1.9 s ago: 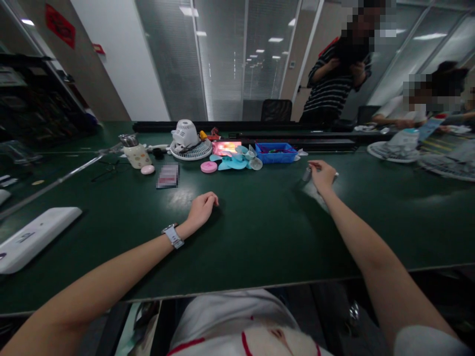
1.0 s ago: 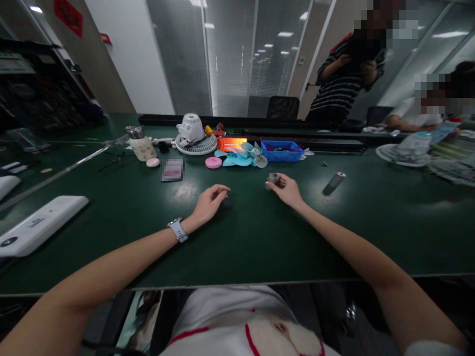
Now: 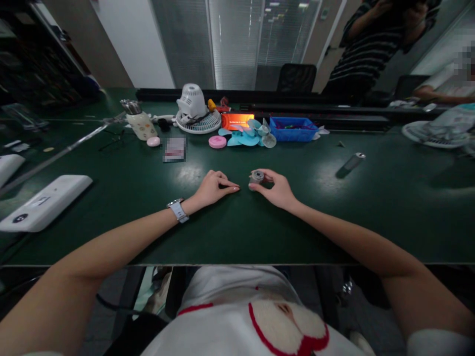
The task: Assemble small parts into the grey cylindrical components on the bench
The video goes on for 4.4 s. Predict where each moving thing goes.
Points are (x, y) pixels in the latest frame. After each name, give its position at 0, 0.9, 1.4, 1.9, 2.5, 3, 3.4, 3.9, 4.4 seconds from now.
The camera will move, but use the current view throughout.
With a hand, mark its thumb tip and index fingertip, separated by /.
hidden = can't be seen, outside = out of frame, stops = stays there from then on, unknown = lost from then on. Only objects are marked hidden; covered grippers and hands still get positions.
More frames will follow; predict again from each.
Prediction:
grey metal cylinder: (257, 177) (307, 161) (330, 154) (330, 154) (330, 154) (292, 164) (251, 175) (246, 182) (245, 182)
left hand: (237, 188)/(239, 186) (229, 173)/(231, 176) (228, 170)/(226, 172) (225, 171)/(224, 170) (226, 173)/(224, 160) (227, 176)/(226, 166) (240, 179)/(240, 170) (245, 173)/(245, 176) (235, 184)/(236, 185)
right hand: (252, 182)/(254, 169) (298, 157)/(311, 143) (234, 192)/(229, 189) (333, 140)/(329, 136) (336, 144)/(333, 143) unknown

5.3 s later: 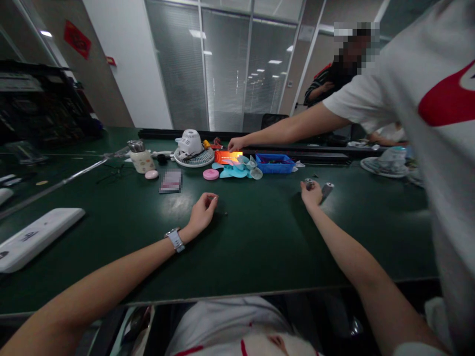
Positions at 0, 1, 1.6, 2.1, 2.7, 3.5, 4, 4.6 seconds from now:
grey metal cylinder: (310, 185) (304, 187) (304, 187) (304, 187) (304, 187) (307, 185) (236, 209) (234, 211)
tiny dark metal part: (225, 213) hidden (227, 215) (232, 209) hidden hidden hidden (235, 199)
left hand: (217, 198)/(217, 198) (209, 196)/(201, 193) (209, 195)/(200, 193) (209, 195)/(200, 193) (210, 195)/(200, 193) (210, 196)/(201, 192) (233, 205)/(235, 200) (231, 197)/(232, 199)
right hand: (302, 183)/(309, 182) (227, 218)/(221, 216) (231, 218)/(224, 216) (235, 211)/(230, 209) (309, 178)/(308, 176) (299, 183)/(306, 180) (228, 220)/(230, 203) (229, 222)/(231, 210)

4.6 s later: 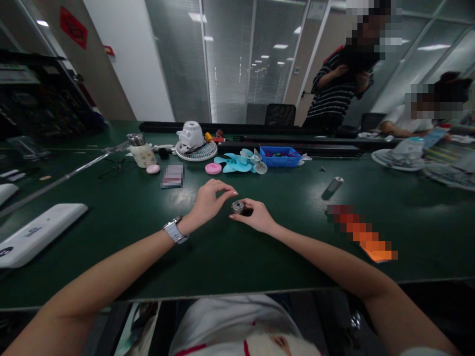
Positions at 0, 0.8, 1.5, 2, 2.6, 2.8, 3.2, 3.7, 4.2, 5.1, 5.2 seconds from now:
grey metal cylinder: (237, 207) (312, 175) (311, 180) (311, 180) (311, 180) (311, 180) (314, 177) (255, 189) (240, 202) (311, 176) (311, 177)
tiny dark metal part: (237, 194) (226, 209) (256, 187) (275, 173) hidden hidden hidden hidden hidden (225, 205) (225, 205)
left hand: (234, 193)/(235, 195) (219, 193)/(220, 192) (208, 188)/(203, 188) (210, 190)/(204, 188) (210, 191)/(205, 188) (211, 191)/(205, 188) (211, 191)/(205, 188) (230, 198)/(227, 187) (239, 192)/(239, 193) (215, 190)/(212, 187) (214, 189)/(210, 187)
right hand: (231, 218)/(234, 206) (303, 172)/(307, 173) (224, 217)/(224, 206) (277, 177)/(276, 176) (316, 171)/(314, 171) (315, 171)/(314, 171) (307, 175)/(313, 172) (248, 193)/(251, 184) (233, 211)/(235, 201) (303, 174)/(308, 172) (304, 176)/(309, 174)

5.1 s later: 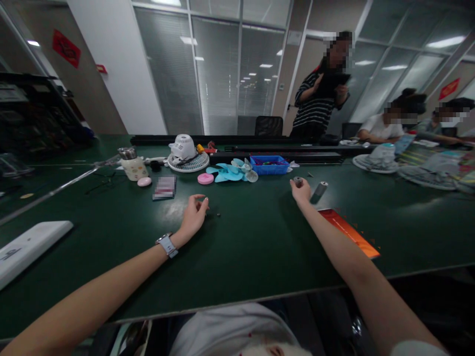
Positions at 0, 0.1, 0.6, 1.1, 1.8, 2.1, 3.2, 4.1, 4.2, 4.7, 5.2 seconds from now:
grey metal cylinder: (298, 182) (299, 183) (296, 185) (296, 185) (296, 185) (296, 185) (229, 210) (230, 212) (231, 211) (300, 181) (298, 185)
left hand: (208, 200)/(205, 197) (206, 199)/(202, 197) (205, 199)/(199, 197) (207, 200)/(200, 197) (208, 201)/(201, 197) (208, 201)/(201, 197) (229, 211)/(230, 201) (222, 217)/(223, 217) (222, 217)/(224, 217) (215, 207)/(216, 205) (208, 205)/(206, 201)
right hand: (291, 180)/(296, 179) (293, 182)/(297, 180) (217, 223)/(215, 211) (218, 223)/(215, 219) (299, 176)/(297, 177) (300, 176)/(297, 176) (227, 215)/(226, 205) (224, 224)/(225, 211) (226, 221)/(228, 208) (293, 182)/(298, 180) (244, 199)/(244, 190)

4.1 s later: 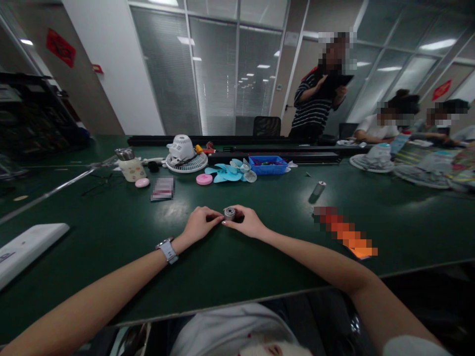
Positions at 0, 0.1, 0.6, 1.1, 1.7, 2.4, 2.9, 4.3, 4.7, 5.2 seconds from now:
grey metal cylinder: (229, 213) (230, 212) (298, 182) (296, 185) (296, 185) (296, 185) (296, 185) (227, 210) stops
tiny dark metal part: (223, 218) (222, 218) (221, 217) (221, 217) hidden hidden hidden hidden hidden (220, 197)
left hand: (221, 218)/(222, 218) (221, 218)/(223, 218) (214, 208)/(215, 206) (207, 205)/(205, 201) (207, 206)/(204, 201) (208, 207)/(206, 202) (209, 207)/(207, 202) (223, 210)/(222, 206) (229, 208)/(230, 206) (219, 197)/(219, 199)
right hand: (223, 225)/(224, 211) (226, 221)/(227, 209) (291, 183)/(296, 180) (243, 199)/(243, 191) (218, 221)/(218, 217) (299, 178)/(299, 178) (300, 177)/(299, 177) (224, 218)/(223, 205) stops

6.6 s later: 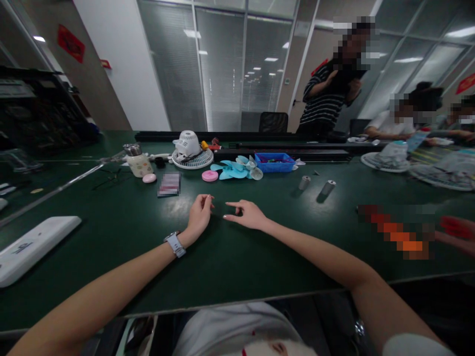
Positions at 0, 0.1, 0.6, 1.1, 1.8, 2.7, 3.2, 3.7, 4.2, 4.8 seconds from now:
grey metal cylinder: (304, 183) (304, 183) (304, 183) (304, 183) (286, 178) (236, 213) (250, 196) (308, 180) (306, 184) (306, 184)
tiny dark metal part: (223, 217) (223, 217) (296, 166) hidden hidden hidden (230, 216) stops
left hand: (210, 196)/(212, 199) (211, 196)/(212, 199) (211, 196)/(212, 199) (212, 197)/(213, 199) (216, 199)/(214, 198) (234, 204)/(235, 207) (228, 216)/(229, 217) (214, 199)/(214, 197) (210, 197)/(207, 197) (211, 198)/(209, 197)
right hand: (228, 213)/(227, 203) (222, 218)/(222, 209) (296, 169)/(295, 169) (307, 175)/(307, 175) (277, 180)/(281, 179) (228, 224)/(229, 213) (244, 200)/(246, 193) (301, 180)/(306, 180) (225, 215)/(226, 207) (232, 210)/(230, 207)

